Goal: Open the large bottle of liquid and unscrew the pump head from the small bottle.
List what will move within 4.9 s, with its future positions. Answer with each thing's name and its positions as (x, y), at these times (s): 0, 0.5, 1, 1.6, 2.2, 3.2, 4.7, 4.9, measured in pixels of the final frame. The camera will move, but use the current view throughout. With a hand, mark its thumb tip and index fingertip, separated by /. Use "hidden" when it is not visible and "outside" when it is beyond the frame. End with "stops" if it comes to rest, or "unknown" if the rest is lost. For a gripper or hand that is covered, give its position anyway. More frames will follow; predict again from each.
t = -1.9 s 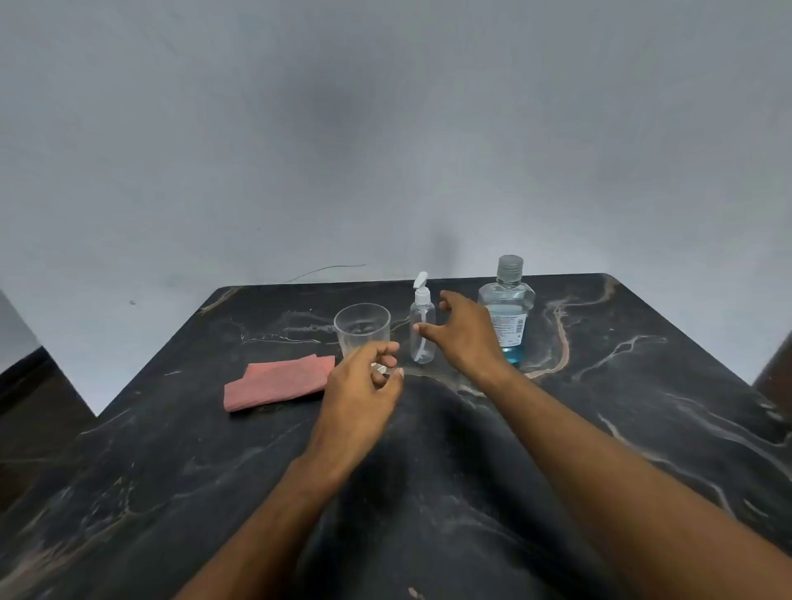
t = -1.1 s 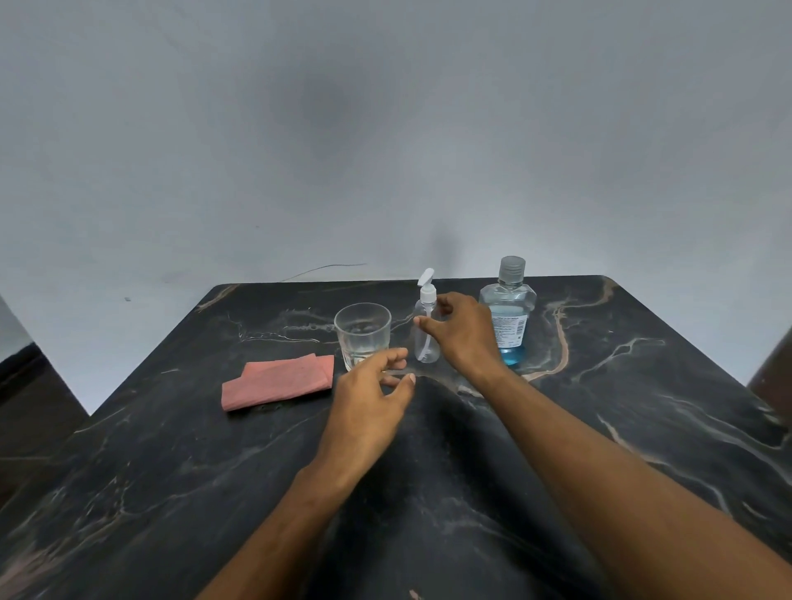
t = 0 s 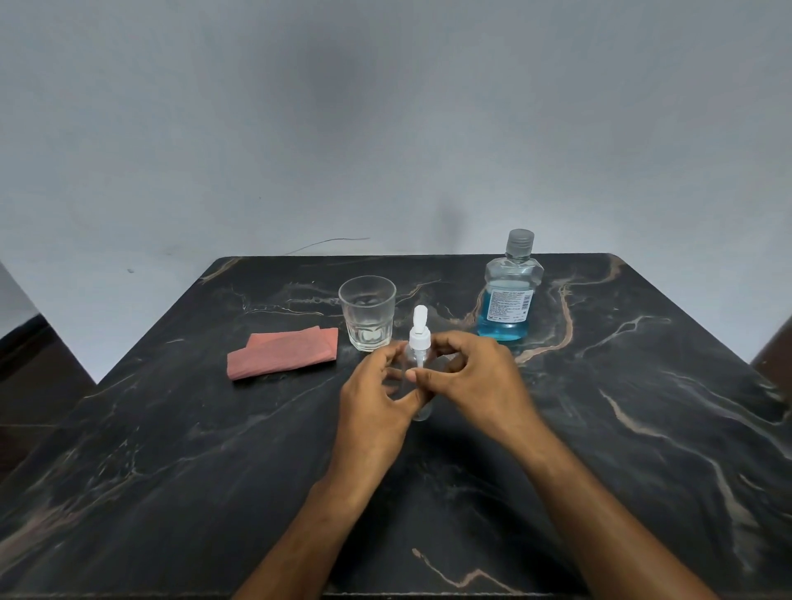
large labelled mouthwash bottle: (510, 294) (510, 294) (507, 295) (497, 344) (492, 365) (497, 367) (516, 366) (516, 368)
translucent bottle cap: (521, 241) (521, 241) (519, 242) (512, 282) (505, 304) (507, 303) (542, 258) (582, 285)
left hand: (431, 381)/(418, 345) (440, 389)/(412, 347) (437, 403)/(403, 343) (435, 405)/(398, 346) (440, 400)/(401, 345) (470, 402)/(442, 365) (558, 351)/(468, 309) (543, 359)/(465, 306)
right hand: (409, 372)/(416, 346) (509, 286)/(547, 264) (482, 288)/(536, 258) (473, 340)/(527, 284) (464, 362)/(524, 310) (480, 288)/(519, 269) (507, 267)/(524, 243) (557, 290)/(579, 251)

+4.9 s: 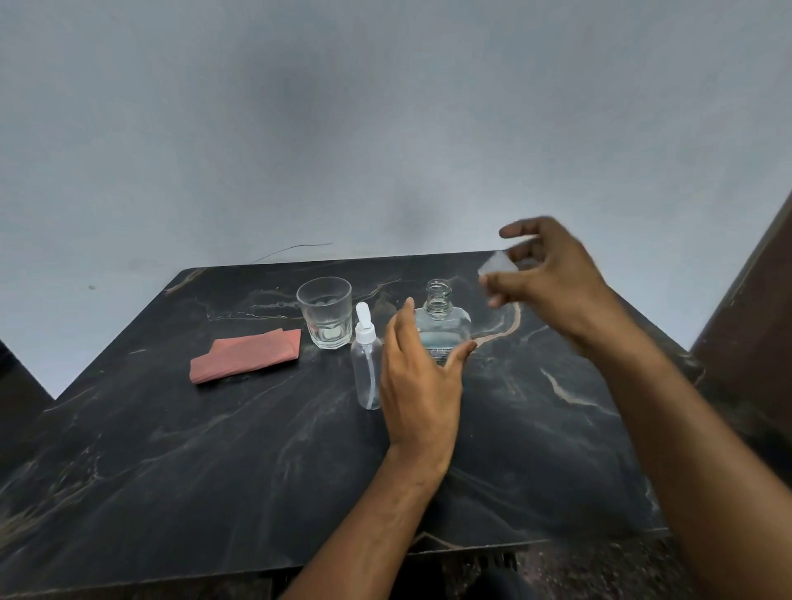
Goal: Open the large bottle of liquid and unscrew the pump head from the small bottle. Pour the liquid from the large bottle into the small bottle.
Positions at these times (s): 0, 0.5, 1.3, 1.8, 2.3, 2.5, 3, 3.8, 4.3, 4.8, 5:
small clear plastic bottle: (368, 375) (368, 375) (372, 379) (366, 377) (361, 378) (356, 375) (339, 386) (247, 377) (269, 346) (345, 362) (364, 366)
white pump head with tube: (365, 332) (365, 332) (365, 331) (356, 325) (352, 323) (350, 317) (356, 257) (315, 404) (296, 428) stops
large labelled mouthwash bottle: (442, 345) (422, 346) stops
translucent bottle cap: (497, 270) (489, 372) (480, 383) stops
left hand: (477, 339)/(407, 297) (407, 379)/(390, 351) (384, 360)/(370, 348) (379, 356)/(366, 346) (372, 360)/(362, 343) (374, 359)/(363, 339) (356, 372)/(336, 340) (260, 356)/(243, 339) (287, 326)/(263, 303) (362, 355)/(343, 320) (388, 362)/(359, 330)
right hand: (483, 276)/(500, 242) (480, 377)/(485, 343) (364, 343)/(379, 327) (344, 329)/(359, 342) (328, 336)/(353, 309) (337, 322)/(340, 320) (344, 266)/(356, 246) (322, 405)/(301, 394) (312, 427)/(282, 411) (452, 304)/(441, 285) (423, 334)/(467, 264)

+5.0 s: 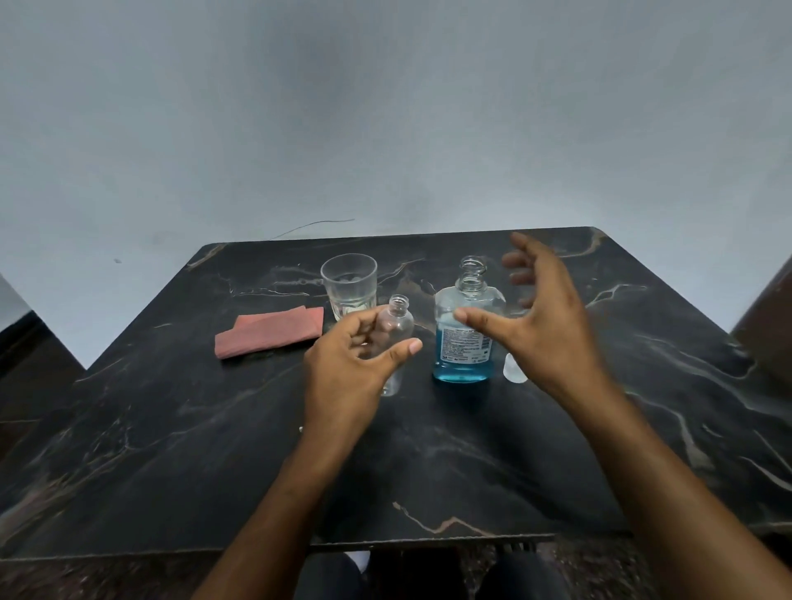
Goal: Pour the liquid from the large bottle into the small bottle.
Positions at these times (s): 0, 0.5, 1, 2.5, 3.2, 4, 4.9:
small clear plastic bottle: (392, 346) (414, 353) (417, 350) (422, 351) stops
large labelled mouthwash bottle: (467, 328) (466, 324) (493, 300) (498, 293) (506, 292) (507, 291) (513, 287)
left hand: (419, 343)/(388, 309) (443, 349)/(412, 318) (440, 349)/(412, 312) (450, 354)/(418, 313) stops
right hand: (458, 314)/(507, 241) (455, 335)/(467, 294) (476, 322)/(486, 269) (490, 318)/(483, 270) (499, 318)/(491, 270) (500, 316)/(490, 267) (503, 309)/(493, 265)

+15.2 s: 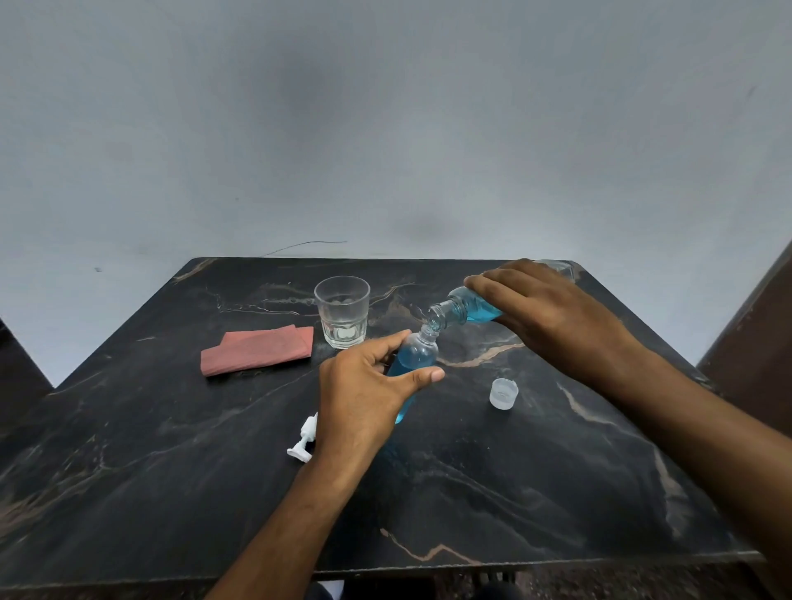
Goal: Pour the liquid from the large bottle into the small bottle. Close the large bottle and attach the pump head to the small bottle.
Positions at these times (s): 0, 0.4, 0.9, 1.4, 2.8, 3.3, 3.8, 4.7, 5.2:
small clear plastic bottle: (410, 372) (409, 372) (411, 371) (413, 368) (377, 386) stops
large labelled mouthwash bottle: (499, 296) (499, 297) (500, 296) (495, 303) (463, 372) stops
translucent bottle cap: (504, 395) (504, 395) (504, 395) (504, 395) (504, 395) (504, 395) (505, 394) (509, 307) (486, 312)
left hand: (441, 375)/(413, 329) (442, 375)/(412, 331) (444, 375)/(416, 330) (445, 369)/(418, 326) (389, 383)/(379, 350) (392, 388)/(369, 349) (410, 369)/(395, 321) (491, 363)/(455, 326) (493, 363)/(454, 325)
right hand: (498, 312)/(475, 276) (498, 312)/(475, 276) (499, 312)/(477, 275) (484, 322)/(474, 279) (465, 386)/(463, 340) (485, 403)/(466, 335) (501, 399)/(489, 371) (499, 322)/(480, 280) (486, 312)/(458, 286)

